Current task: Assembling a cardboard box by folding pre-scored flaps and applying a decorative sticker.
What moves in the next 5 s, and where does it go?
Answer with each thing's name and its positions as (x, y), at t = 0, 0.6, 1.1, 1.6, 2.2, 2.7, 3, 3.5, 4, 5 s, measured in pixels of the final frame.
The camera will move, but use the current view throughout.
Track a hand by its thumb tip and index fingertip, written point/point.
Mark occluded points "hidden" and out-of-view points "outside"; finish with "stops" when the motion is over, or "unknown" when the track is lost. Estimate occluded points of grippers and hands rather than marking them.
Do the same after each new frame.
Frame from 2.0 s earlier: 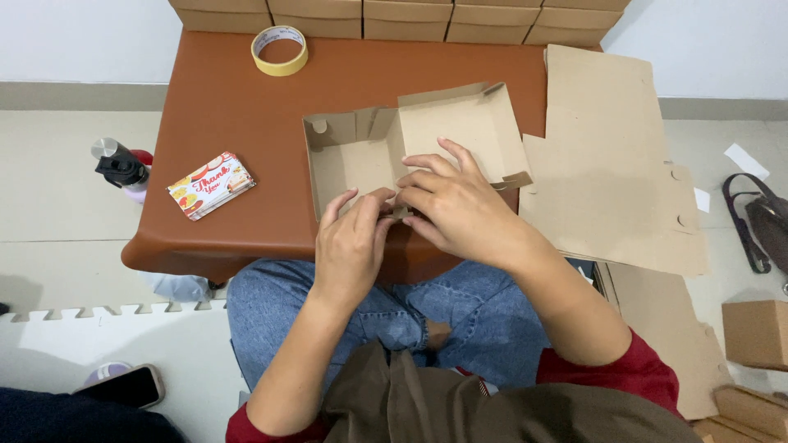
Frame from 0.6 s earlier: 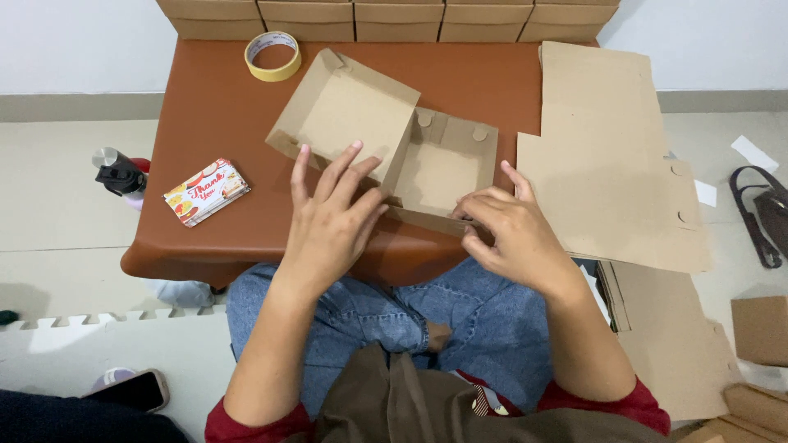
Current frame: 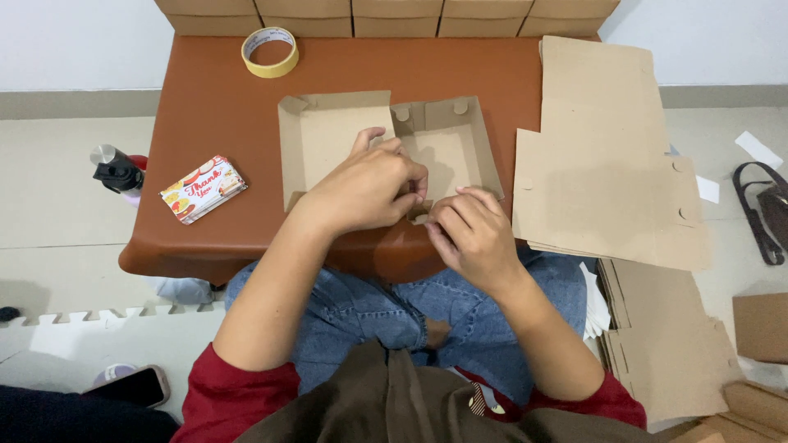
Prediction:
brown cardboard box with hinged lid: (388, 150) (389, 152) (390, 152) (388, 152) (386, 149) (382, 151) (394, 147) (391, 150) (392, 151) (389, 176)
left hand: (414, 202)/(410, 202) (413, 198)/(409, 200) (410, 195)/(408, 197) (416, 197)/(414, 198) (408, 198)/(414, 182) (306, 214)/(301, 202) (319, 219)/(325, 186) (349, 213)/(343, 200) (347, 214)/(338, 212) (283, 217)/(326, 190)
right hand: (429, 219)/(432, 220) (432, 213)/(432, 228) (431, 213)/(432, 226) (430, 204)/(431, 219) (431, 205)/(435, 187) (421, 210)/(425, 179) (371, 206)/(367, 196) (369, 225)/(368, 222) (364, 219)/(366, 222) (453, 239)/(439, 244)

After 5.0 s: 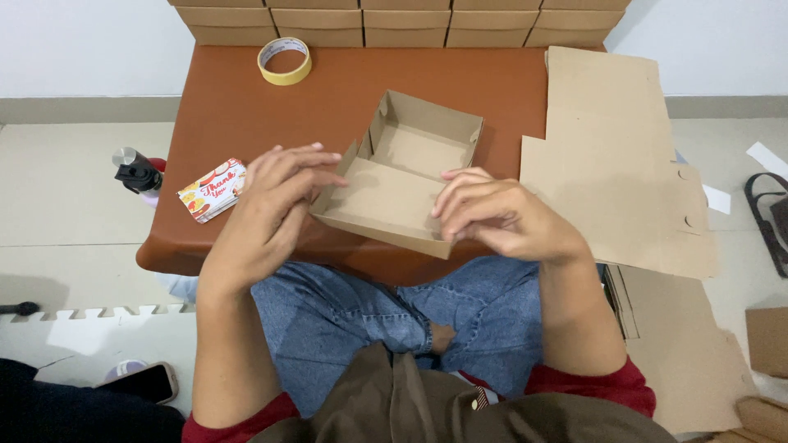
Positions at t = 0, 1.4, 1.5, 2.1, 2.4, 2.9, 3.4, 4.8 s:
brown cardboard box with hinged lid: (401, 175) (433, 168) (433, 168) (433, 164) (432, 165) (429, 154) (400, 123) (415, 120)
left hand: (299, 212)/(341, 187) (450, 232)/(448, 242) (452, 232)/(449, 243) (464, 237)/(453, 238) (461, 241)/(455, 232) (429, 215)/(420, 177) (423, 224)/(415, 213) (221, 203)/(191, 172)
right hand: (462, 238)/(449, 242) (477, 231)/(467, 226) (476, 231)/(465, 227) (470, 249)/(477, 225) (478, 245)/(479, 232) (513, 188)/(508, 196) (406, 254)/(399, 196) (241, 179)/(227, 176)

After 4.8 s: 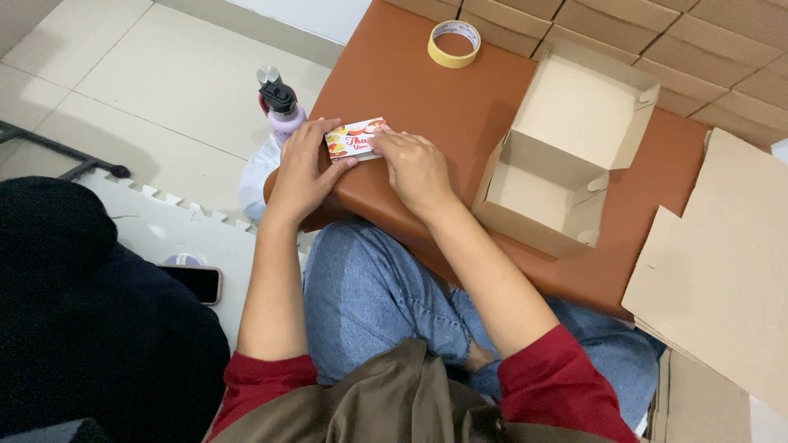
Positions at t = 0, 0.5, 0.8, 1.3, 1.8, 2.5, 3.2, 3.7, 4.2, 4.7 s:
brown cardboard box with hinged lid: (563, 154) (563, 154) (563, 154) (563, 154) (563, 154) (569, 162) (568, 178) (566, 206) (580, 216) (572, 215)
colorful Thank You sticker card: (358, 139) (363, 147) (471, 185) (569, 197) (550, 202) (571, 209) (571, 209) (571, 209) hidden hidden
left hand: (356, 164)/(341, 125) (330, 149)/(317, 116) (426, 174)/(424, 129) (530, 160)/(543, 157) (517, 164)/(519, 178) (545, 114)/(510, 98) (514, 143)/(511, 150) (498, 172)/(542, 119) (504, 234)/(541, 204) (498, 235)/(524, 216)
right hand: (383, 149)/(370, 141) (384, 157)/(378, 145) (488, 202)/(476, 187) (572, 211)/(570, 203) (567, 197)/(563, 196) (666, 159)/(692, 157) (648, 191)/(660, 182) (645, 237)/(645, 188) (622, 269)/(631, 229) (608, 264)/(620, 236)

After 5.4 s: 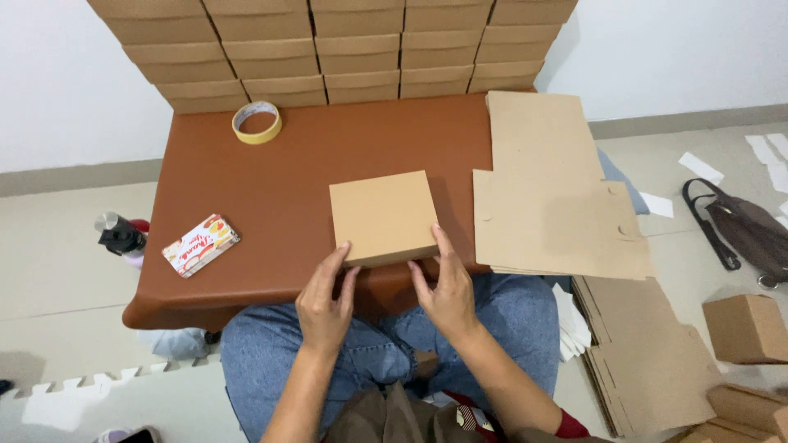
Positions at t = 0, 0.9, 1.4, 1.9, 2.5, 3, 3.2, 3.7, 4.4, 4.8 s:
brown cardboard box with hinged lid: (384, 219) outside outside outside hidden hidden hidden hidden hidden hidden
left hand: (355, 268)/(346, 246) outside outside (504, 38)/(496, 14) (498, 268)/(497, 231) (495, 273)/(498, 230) (489, 265)/(497, 230) (490, 252)/(496, 249) (510, 210)/(521, 210) (513, 285)/(504, 254)
right hand: (412, 264)/(435, 226) (567, 10)/outside (543, 42)/outside (559, 83)/(575, 32) (505, 265)/(508, 237) (519, 266)/(517, 243) (517, 264)/(513, 243) (516, 258)/(513, 247) (625, 239)/(605, 227) (590, 259)/(579, 240)

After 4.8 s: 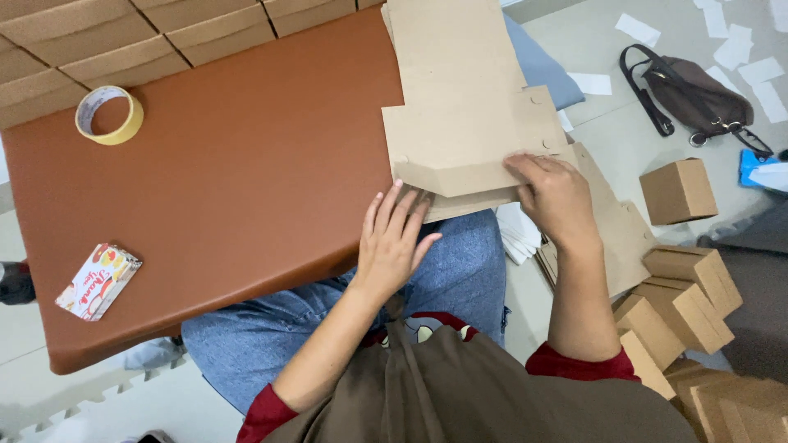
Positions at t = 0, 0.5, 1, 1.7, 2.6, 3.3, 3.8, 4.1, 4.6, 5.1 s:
flat die-cut cardboard box blank: (465, 101) (493, 77) (635, 51) (295, 184) (216, 193) (235, 184) (246, 193) (245, 195) (231, 218) (240, 192)
left hand: (443, 233)/(428, 201) (449, 238)/(439, 202) (441, 237)/(435, 200) (326, 297)/(306, 286) (220, 263)/(197, 252) (207, 272)/(213, 247) (256, 278)/(220, 237) (268, 287)/(223, 236) (196, 285)/(183, 274) (202, 208)/(158, 176)
right hand: (523, 181)/(509, 162) (547, 113)/(537, 112) (717, 40)/(712, 33) (340, 242)/(329, 234) (354, 223)/(347, 202) (227, 329)/(210, 277) (305, 277)/(298, 234) (338, 265)/(321, 197) (366, 225)/(351, 223) (328, 218)/(339, 166)

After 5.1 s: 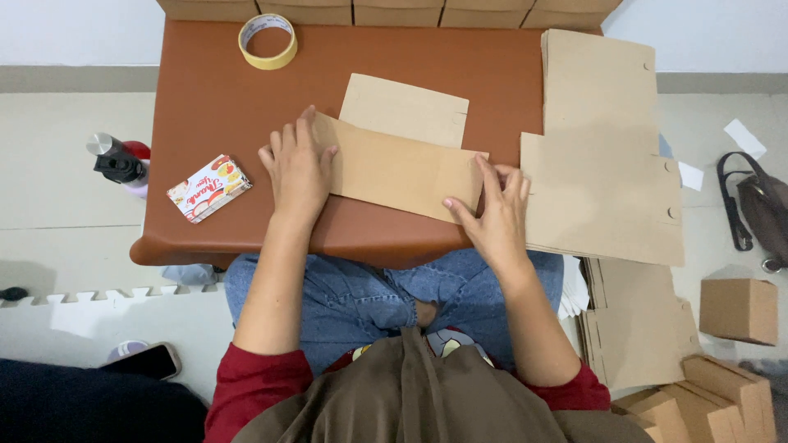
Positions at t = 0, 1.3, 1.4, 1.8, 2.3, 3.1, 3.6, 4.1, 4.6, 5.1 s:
flat die-cut cardboard box blank: (400, 150) (398, 148) (400, 145) (390, 151) (406, 156) (402, 154) (408, 153) (413, 158) (362, 173) (351, 172)
left hand: (333, 152)/(312, 110) (412, 219)/(375, 175) (408, 205)/(375, 162) (389, 185)/(372, 153) (411, 199)/(399, 156) (415, 196)/(402, 154) (449, 218)/(440, 194) (357, 213)/(367, 203) (364, 272)/(329, 185) (376, 257)/(364, 201)
right hand: (446, 203)/(476, 159) (435, 207)/(443, 170) (424, 219)/(448, 168) (404, 244)/(414, 204) (460, 191)/(476, 159) (435, 126)/(446, 102) (488, 178)/(489, 154) (522, 151)/(515, 137) (349, 235)/(346, 213) (405, 199)/(403, 170)

